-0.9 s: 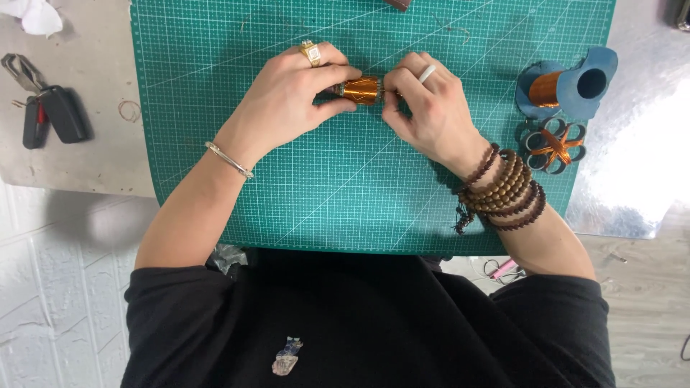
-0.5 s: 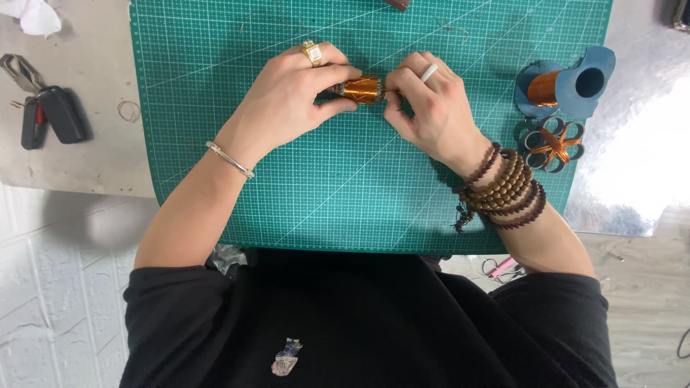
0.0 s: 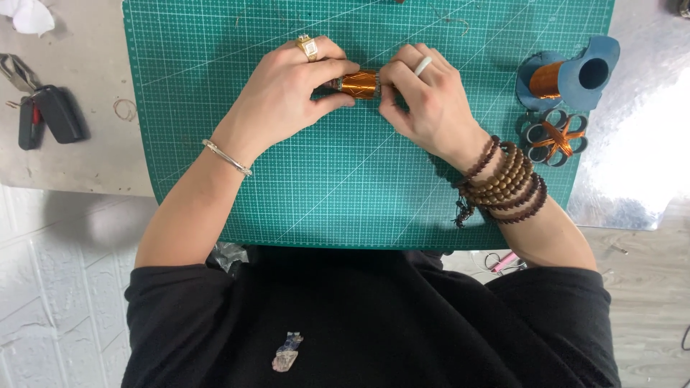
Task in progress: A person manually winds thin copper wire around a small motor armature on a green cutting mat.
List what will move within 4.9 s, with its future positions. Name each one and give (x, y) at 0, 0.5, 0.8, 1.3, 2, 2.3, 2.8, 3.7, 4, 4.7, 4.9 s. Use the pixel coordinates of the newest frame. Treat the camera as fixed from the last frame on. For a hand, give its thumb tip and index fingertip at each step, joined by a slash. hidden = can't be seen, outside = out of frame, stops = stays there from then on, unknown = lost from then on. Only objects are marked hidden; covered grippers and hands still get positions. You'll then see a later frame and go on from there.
left hand: (352, 103)/(353, 71) (352, 103)/(353, 72) (351, 103)/(354, 72) (352, 103)/(352, 74) (352, 104)/(352, 74) (352, 103)/(352, 74) (352, 103)/(353, 75) (352, 103)/(353, 74) (352, 104)/(354, 74) (379, 103)/(376, 67) (381, 95)/(378, 90)
right hand: (385, 83)/(387, 84) (385, 82)/(388, 82) (387, 83)/(392, 88) (384, 83)/(388, 90) (394, 88)/(394, 88) (395, 85)/(394, 87) (392, 85)/(396, 88) (390, 87)/(391, 88) (388, 88)/(390, 89) (400, 82)/(406, 90) (385, 93)/(390, 93)

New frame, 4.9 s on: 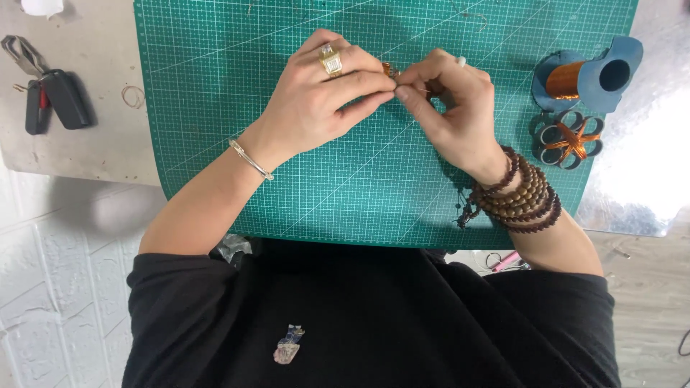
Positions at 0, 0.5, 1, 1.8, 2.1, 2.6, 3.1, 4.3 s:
short thin copper wire piece: (397, 82) (452, 40) (399, 69) (396, 93) (388, 117) (407, 100) (402, 74) (409, 81)
left hand: (395, 87)/(392, 82) (313, 5)/(319, 16) (393, 78)/(401, 61) (387, 94)/(387, 96) (373, 95)/(380, 103) (303, 30)/(305, 35) (390, 76)/(389, 71) outside
right hand: (397, 85)/(403, 85) (457, 43)/(445, 55) (408, 80)/(404, 91) (413, 93)/(401, 112) (405, 110)/(389, 122) (424, 102)/(408, 113) (425, 87)/(403, 93) (419, 101)/(405, 106)

